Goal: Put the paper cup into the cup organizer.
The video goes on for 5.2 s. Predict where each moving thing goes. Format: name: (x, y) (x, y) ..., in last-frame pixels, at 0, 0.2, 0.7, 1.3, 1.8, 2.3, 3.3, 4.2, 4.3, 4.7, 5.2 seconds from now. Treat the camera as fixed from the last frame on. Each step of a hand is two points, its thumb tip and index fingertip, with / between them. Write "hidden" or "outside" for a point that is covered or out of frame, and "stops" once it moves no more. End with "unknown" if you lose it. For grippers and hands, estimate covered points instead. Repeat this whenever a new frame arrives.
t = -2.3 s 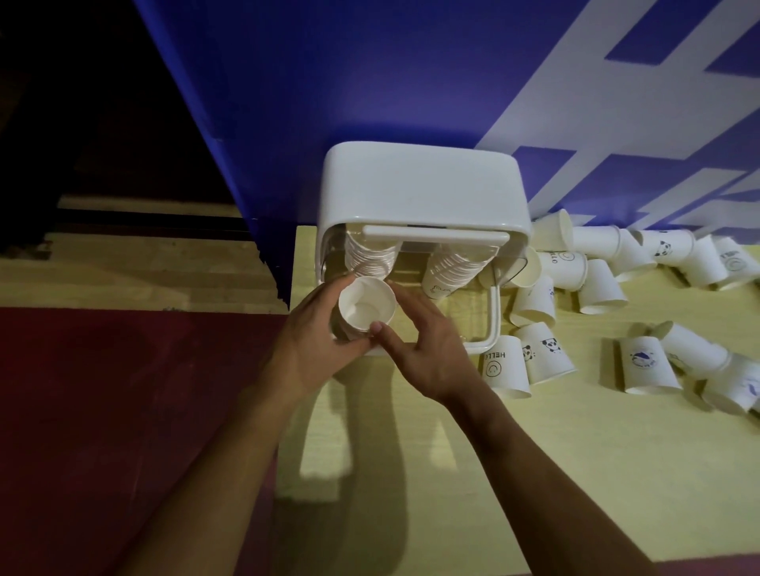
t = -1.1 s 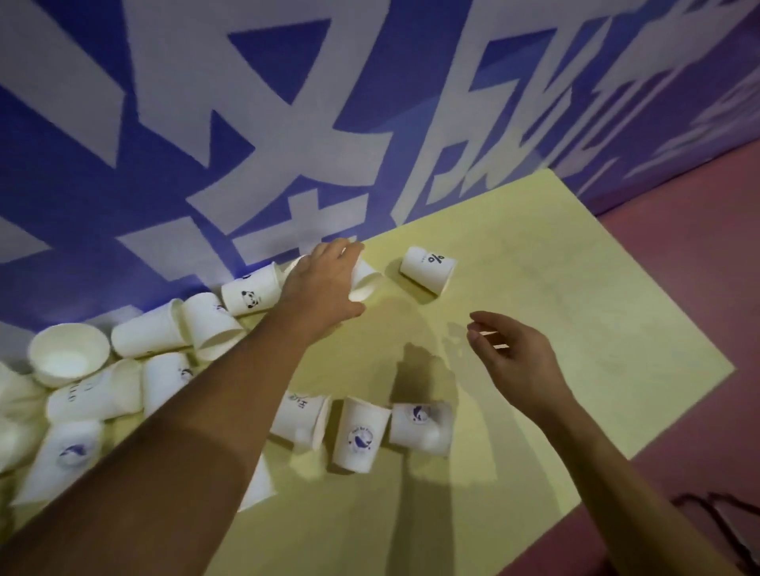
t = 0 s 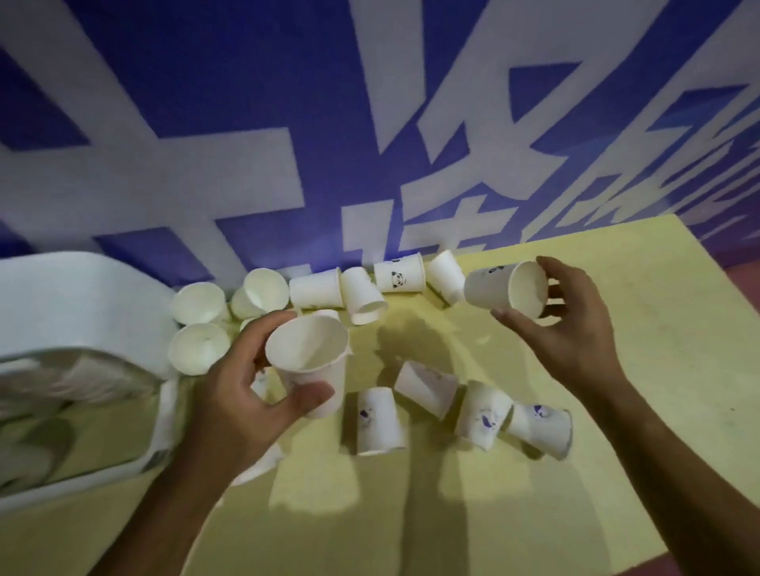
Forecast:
white paper cup with round print: (311, 360) (53, 520) outside outside outside outside outside stops
paper cup with percent sign: (507, 289) (309, 361) outside outside outside hidden hidden hidden hidden hidden hidden
paper cup with panda print: (400, 274) (400, 274) (400, 274) (400, 274) (400, 274) (400, 274) (400, 274) (424, 282) (425, 276) (338, 314) (74, 472)
paper cup with black print: (446, 276) (446, 276) (446, 276) (446, 276) (446, 276) (446, 276) (446, 276) (446, 276) (446, 276) (439, 269) (254, 373)
left hand: (332, 386)/(301, 314) (54, 575)/(53, 441) outside outside outside outside (1, 537)/(30, 444) (421, 302)/(419, 262) (429, 301)/(421, 253) (360, 317)/(329, 278) (107, 499)/(58, 425)
right hand: (497, 311)/(536, 263) (299, 375)/(347, 299) outside outside outside outside (223, 453)/(212, 444) (515, 319)/(518, 307) (488, 296)/(499, 279) (418, 282)/(443, 262) (236, 381)/(258, 315)

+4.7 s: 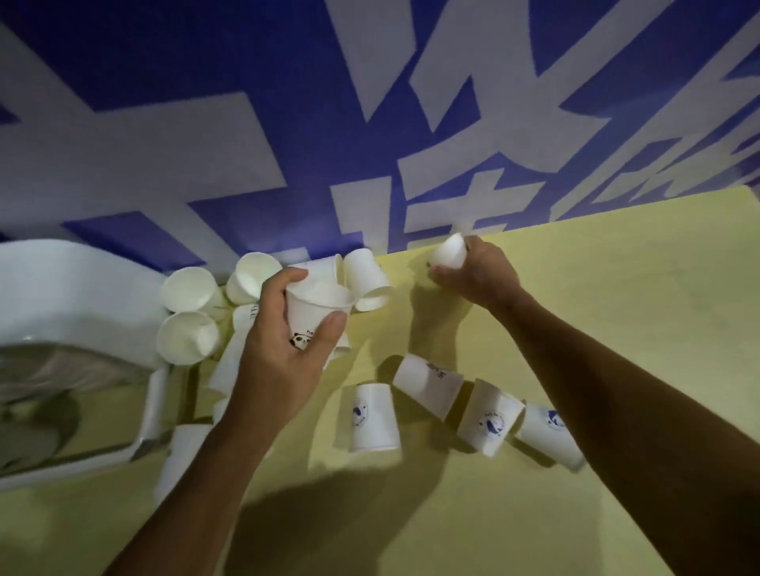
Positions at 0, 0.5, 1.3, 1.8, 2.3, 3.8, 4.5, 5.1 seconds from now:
paper cup with panda print: (316, 312) (25, 482) outside outside outside hidden hidden hidden
paper cup with black print: (449, 253) (217, 381) outside outside outside outside stops
left hand: (340, 317)/(307, 271) (47, 518)/(1, 435) outside outside outside outside (396, 419)/(393, 360) (514, 431)/(499, 373)
right hand: (423, 269)/(455, 244) (179, 399)/(206, 322) outside outside outside outside (448, 440)/(460, 411) (552, 494)/(586, 414)

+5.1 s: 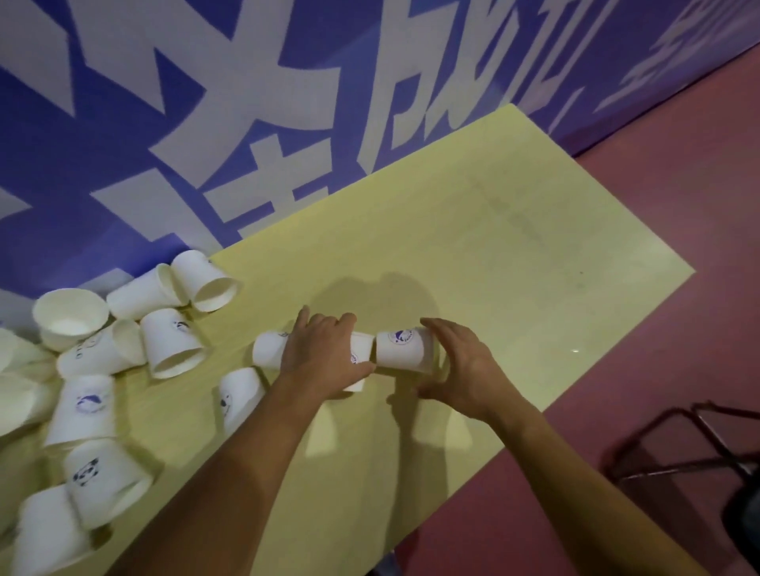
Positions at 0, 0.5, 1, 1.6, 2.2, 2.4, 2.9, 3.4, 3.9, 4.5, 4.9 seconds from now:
paper cup with blue whale logo: (357, 357) (254, 347) outside outside outside outside hidden hidden hidden hidden hidden
paper cup with blue whale logo: (405, 350) (390, 325) outside outside outside outside outside outside outside stops
paper cup with blue whale logo: (241, 397) (241, 397) (241, 397) (241, 397) (241, 397) (241, 397) (241, 397) (241, 397) (241, 397) (251, 410) (204, 378)
paper cup with small lettering: (271, 350) (271, 350) (271, 350) (271, 350) (271, 350) (271, 350) (271, 350) (271, 350) (271, 350) (271, 350) (286, 355)
left hand: (374, 361)/(352, 318) (284, 356)/(239, 300) outside outside outside outside outside outside outside (235, 429)/(267, 392) (239, 395)/(194, 355)
right hand: (416, 399)/(428, 324) (395, 354)/(415, 296) outside outside outside outside outside outside outside (322, 383)/(338, 335) (301, 400)/(319, 321)

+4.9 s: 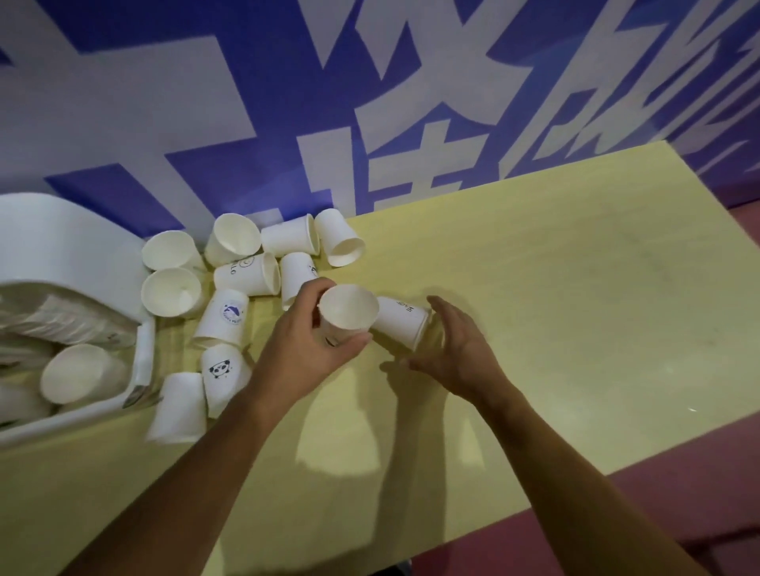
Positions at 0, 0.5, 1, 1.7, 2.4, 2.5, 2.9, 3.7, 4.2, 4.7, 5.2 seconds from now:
paper cup with blue whale logo: (347, 315) (220, 357) outside outside (10, 378) (27, 376) (82, 375) (74, 372) stops
paper cup with small lettering: (401, 322) (348, 318) (44, 362) (60, 375) hidden hidden hidden hidden hidden hidden hidden
white paper cup with small logo: (298, 276) (298, 276) (298, 276) (298, 276) (298, 276) (298, 276) (298, 276) (298, 276) (309, 285) (223, 290) (40, 387)
white paper cup: (338, 238) (338, 238) (338, 238) (338, 238) (338, 238) (338, 238) (338, 238) (338, 238) (338, 238) (345, 235) (165, 309)
left hand: (370, 339)/(341, 294) (222, 362)/(196, 320) outside outside (19, 401)/outside (28, 399)/outside (84, 399)/(53, 351) (261, 318)/(296, 278) (305, 304)/(319, 264) (255, 308)/(215, 268) (83, 409)/(42, 355)
right hand: (405, 366)/(435, 301) (337, 343)/(363, 283) (24, 397)/(68, 314) (33, 413)/(69, 345) (2, 395)/outside (17, 394)/(32, 342) (65, 395)/(86, 349) (345, 304)/(349, 293) (361, 275)/(384, 244) (331, 259)/(364, 233) (156, 337)/(192, 270)

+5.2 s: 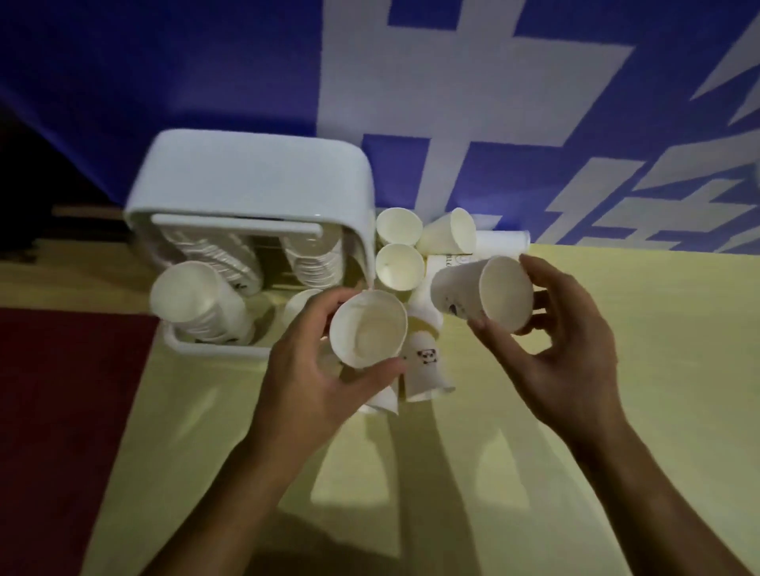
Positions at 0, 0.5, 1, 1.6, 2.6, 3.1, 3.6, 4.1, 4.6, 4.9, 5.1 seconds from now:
white paper cup with small logo: (368, 329) (228, 342) (226, 348) (259, 317) (307, 316) (314, 316) (314, 316) (314, 316) (314, 316) (314, 316) hidden
white paper cup: (483, 292) (316, 306) (307, 311) hidden hidden hidden hidden hidden hidden hidden hidden
paper cup with HELLO print: (454, 271) (454, 271) (454, 271) (454, 271) (454, 271) (454, 271) (469, 286) (470, 288) (342, 326) (248, 325) (250, 314)
white paper cup with small text: (501, 243) (501, 243) (501, 243) (501, 243) (501, 243) (501, 243) (501, 243) (502, 257) (518, 293) (408, 316) (375, 326)
left hand: (410, 365)/(367, 299) (259, 372)/(228, 308) (249, 377)/(226, 318) (290, 347)/(253, 286) (326, 341)/(299, 287) (477, 326)/(455, 261) (457, 289)/(480, 268) (499, 318)/(459, 261) (366, 345)/(324, 285) (285, 357)/(236, 287) (290, 348)/(237, 276)
right hand: (478, 317)/(520, 262) (296, 332)/(338, 271) (282, 338)/(322, 286) (304, 316)/(315, 272) (324, 317)/(332, 289) (531, 314)/(521, 309) (568, 304)/(570, 289) (500, 288)/(518, 240) (514, 316)/(546, 255) (417, 329)/(439, 263) (368, 343)/(400, 280)

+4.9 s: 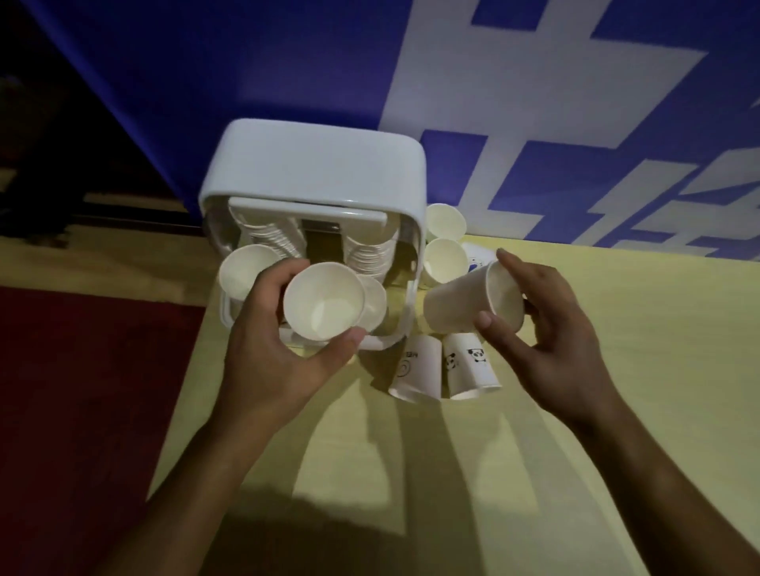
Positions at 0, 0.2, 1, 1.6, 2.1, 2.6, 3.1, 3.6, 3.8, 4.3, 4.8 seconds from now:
paper cup with HELLO print: (324, 303) (328, 292) (360, 302) hidden hidden hidden hidden hidden hidden hidden hidden
white paper cup with small text: (474, 302) (440, 310) (438, 298) (362, 277) (360, 293) (351, 299) stops
paper cup with panda print: (469, 365) (469, 365) (469, 365) (469, 365) (469, 365) (469, 365) (469, 365) (481, 371) (494, 382) (451, 344) (429, 364)
paper cup with blue whale logo: (482, 313) (482, 313) (482, 313) (482, 313) (482, 313) (482, 313) (482, 313) (482, 313) (482, 313) (488, 332) (511, 331)
left hand: (362, 333)/(312, 267) (365, 325)/(313, 257) (380, 324)/(353, 271) (324, 275)/(341, 248) (329, 289)/(345, 267) (327, 294)/(321, 256) (431, 400)/(491, 370) (460, 381)/(507, 367) (475, 404)/(509, 365) (479, 382)/(444, 314) (461, 407)/(422, 335)
right hand: (485, 314)/(502, 253) (436, 325)/(462, 268) (433, 310)/(464, 260) (333, 301)/(381, 247) (334, 320)/(367, 266) (330, 334)/(368, 270) (553, 346)/(560, 327) (590, 378)/(593, 357) (577, 364)/(584, 340) (485, 362)/(467, 308) (500, 358)/(509, 309)

